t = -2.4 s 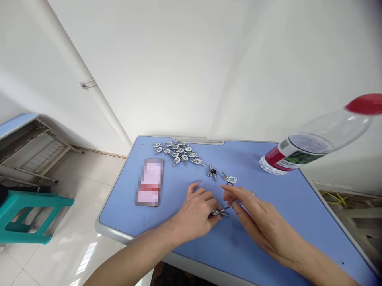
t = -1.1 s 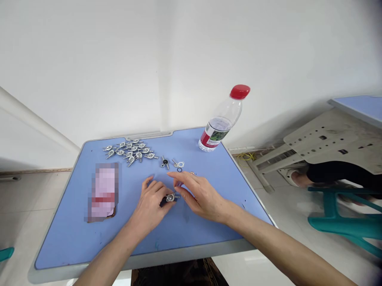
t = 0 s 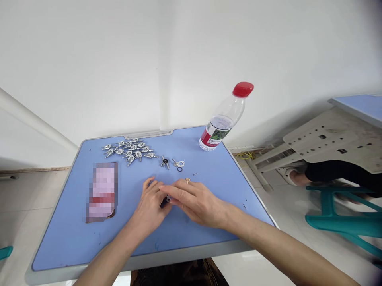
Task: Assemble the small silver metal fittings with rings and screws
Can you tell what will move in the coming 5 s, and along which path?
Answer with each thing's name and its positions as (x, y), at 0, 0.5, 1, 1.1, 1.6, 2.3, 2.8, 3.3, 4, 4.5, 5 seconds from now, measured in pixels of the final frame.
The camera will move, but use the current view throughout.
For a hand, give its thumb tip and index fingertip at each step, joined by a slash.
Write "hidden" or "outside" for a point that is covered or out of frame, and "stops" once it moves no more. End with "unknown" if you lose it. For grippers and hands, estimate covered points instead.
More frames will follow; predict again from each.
left hand: (168, 196)/(171, 200) (170, 197)/(174, 195) (171, 197)/(174, 195) (171, 197)/(174, 197) (170, 197)/(172, 197) (169, 197)/(174, 196) stops
right hand: (174, 198)/(160, 188) (173, 195)/(163, 187) (172, 192)/(163, 186) (174, 193)/(163, 182) (173, 196)/(171, 195) (181, 185)/(179, 184) (180, 187)/(178, 185) (178, 188)/(175, 186) (179, 181)/(169, 177) (174, 183)/(177, 184) (170, 177)/(162, 167)

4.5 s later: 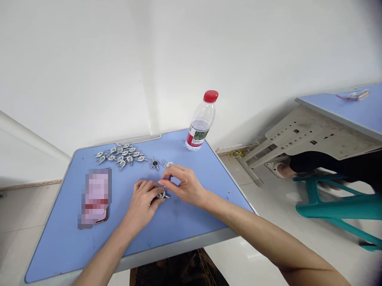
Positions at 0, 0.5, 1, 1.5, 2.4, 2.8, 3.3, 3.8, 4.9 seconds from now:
right hand: (161, 180)/(164, 182) (157, 176)/(150, 167) (152, 176)/(147, 172) (162, 181)/(153, 180) (160, 183)/(167, 185) (163, 182)/(158, 184) (164, 186)/(154, 183) (160, 186)/(157, 185) (168, 185)/(162, 189)

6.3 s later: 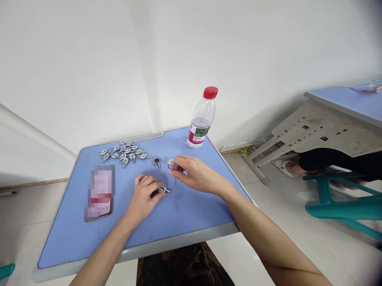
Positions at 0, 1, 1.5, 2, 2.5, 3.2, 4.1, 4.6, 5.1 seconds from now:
small thin metal screwdriver: (176, 176) (167, 179) (178, 169) hidden hidden hidden (167, 180) (166, 181) (164, 182)
right hand: (172, 171)/(174, 173) (171, 174)/(172, 179) (169, 167)/(170, 174) (161, 183)/(158, 186) (159, 185)/(154, 180) (160, 180)/(146, 176) (168, 174)/(158, 163) (166, 176)/(157, 171) (162, 178)/(155, 174)

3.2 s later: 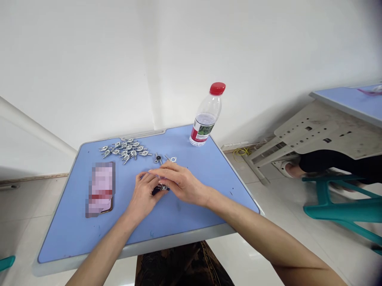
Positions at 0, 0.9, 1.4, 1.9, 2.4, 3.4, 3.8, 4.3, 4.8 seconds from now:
right hand: (162, 178)/(149, 174) (171, 171)/(161, 160) (168, 174)/(159, 168) (164, 176)/(157, 172) (166, 172)/(153, 167) (168, 174)/(153, 164) (166, 174)/(152, 171) (168, 174)/(153, 163) (168, 172)/(154, 162)

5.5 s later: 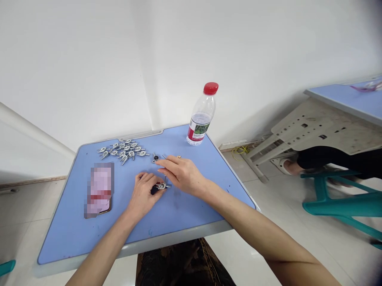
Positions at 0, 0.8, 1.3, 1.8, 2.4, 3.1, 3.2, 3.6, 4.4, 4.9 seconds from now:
right hand: (161, 169)/(156, 164) (164, 169)/(152, 164) (164, 169)/(152, 163) (163, 165)/(160, 167) (162, 169)/(159, 171) (164, 171)/(157, 171) (163, 170)/(159, 172) (163, 170)/(165, 173) (165, 173)/(168, 180) (162, 170)/(165, 178)

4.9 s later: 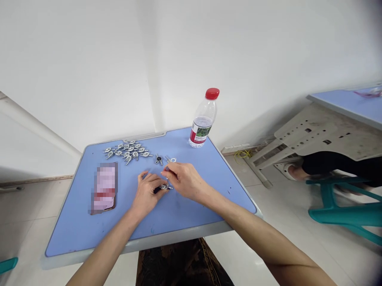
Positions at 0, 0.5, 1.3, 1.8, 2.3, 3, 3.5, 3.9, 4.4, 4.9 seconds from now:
silver and black metal fitting: (163, 188) (162, 187) (162, 187) (161, 186) (164, 184) (165, 184) (161, 183) (147, 172) (144, 168) (147, 160)
small thin metal screwdriver: (168, 181) (164, 181) (166, 179) (166, 177) (161, 177) (161, 178) (163, 174) (178, 151) (178, 154) (181, 155)
left hand: (168, 188)/(169, 186) (167, 188)/(167, 187) (166, 186)/(166, 187) (166, 184)/(166, 186) (168, 185)/(169, 184) (169, 185)/(169, 184) (164, 184)/(167, 180) (149, 172)/(151, 170) (144, 168)/(146, 166) (148, 162)/(148, 156)
right hand: (165, 171)/(168, 178) (162, 176)/(163, 181) (161, 181)/(162, 185) (159, 175)/(164, 182) (161, 174)/(158, 175) (162, 173)/(160, 180) (167, 167)/(159, 164) (184, 145)/(179, 142) (184, 146)/(180, 143) (187, 145)/(182, 141)

